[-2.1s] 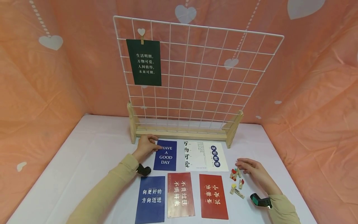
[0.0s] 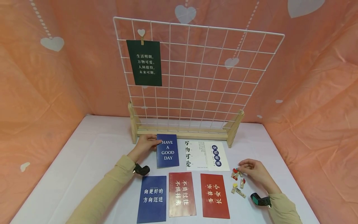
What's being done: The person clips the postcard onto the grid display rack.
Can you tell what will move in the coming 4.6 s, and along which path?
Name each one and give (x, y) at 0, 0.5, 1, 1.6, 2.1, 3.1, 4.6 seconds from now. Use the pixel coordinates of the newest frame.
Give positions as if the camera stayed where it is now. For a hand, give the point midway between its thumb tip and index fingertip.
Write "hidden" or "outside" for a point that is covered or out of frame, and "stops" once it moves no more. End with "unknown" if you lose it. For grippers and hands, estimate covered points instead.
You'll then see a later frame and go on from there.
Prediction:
blue "HAVE A GOOD DAY" postcard: (168, 151) (167, 150) (167, 150) (167, 150) (166, 150) (165, 149) (168, 133)
wooden clip with teal heart: (240, 172) (240, 171) (241, 171) (241, 171) (240, 171) (241, 168) (225, 147)
left hand: (158, 140) (157, 140) (157, 141) (157, 141) (156, 141) (155, 139) (155, 125)
right hand: (236, 167) (236, 168) (236, 167) (237, 165) (233, 168) (238, 165) (223, 144)

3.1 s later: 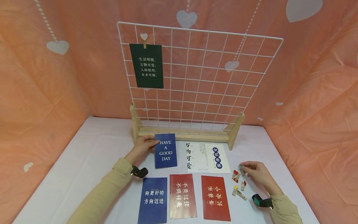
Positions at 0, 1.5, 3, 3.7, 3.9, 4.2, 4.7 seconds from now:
blue "HAVE A GOOD DAY" postcard: (166, 151) (169, 134) (175, 118) (178, 109) (179, 107) (180, 102) (181, 97)
wooden clip with teal heart: (242, 170) (226, 149) (206, 126) (205, 115) (204, 112) (203, 108) (200, 95)
left hand: (156, 141) (157, 126) (161, 110) (165, 101) (166, 98) (166, 93) (167, 87)
right hand: (238, 166) (224, 146) (204, 123) (203, 111) (202, 108) (201, 105) (198, 91)

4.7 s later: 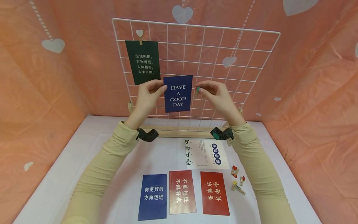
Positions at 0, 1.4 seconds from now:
blue "HAVE A GOOD DAY" postcard: (178, 94) (181, 76)
wooden clip with teal heart: (197, 92) (193, 69)
left hand: (164, 84) (166, 65)
right hand: (195, 88) (192, 65)

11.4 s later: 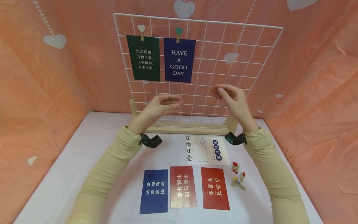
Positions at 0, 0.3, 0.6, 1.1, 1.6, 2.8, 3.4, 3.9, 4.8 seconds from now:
left hand: (178, 102) (179, 111) (181, 119) (181, 127) (180, 133) (183, 139) stops
right hand: (214, 88) (214, 99) (216, 111) (221, 125) (228, 136) (236, 150) (236, 152) stops

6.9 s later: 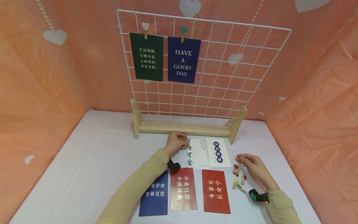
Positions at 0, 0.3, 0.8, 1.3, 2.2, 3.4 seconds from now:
right hand: (236, 156) (236, 157) (235, 160) (233, 164) (232, 167) (234, 166)

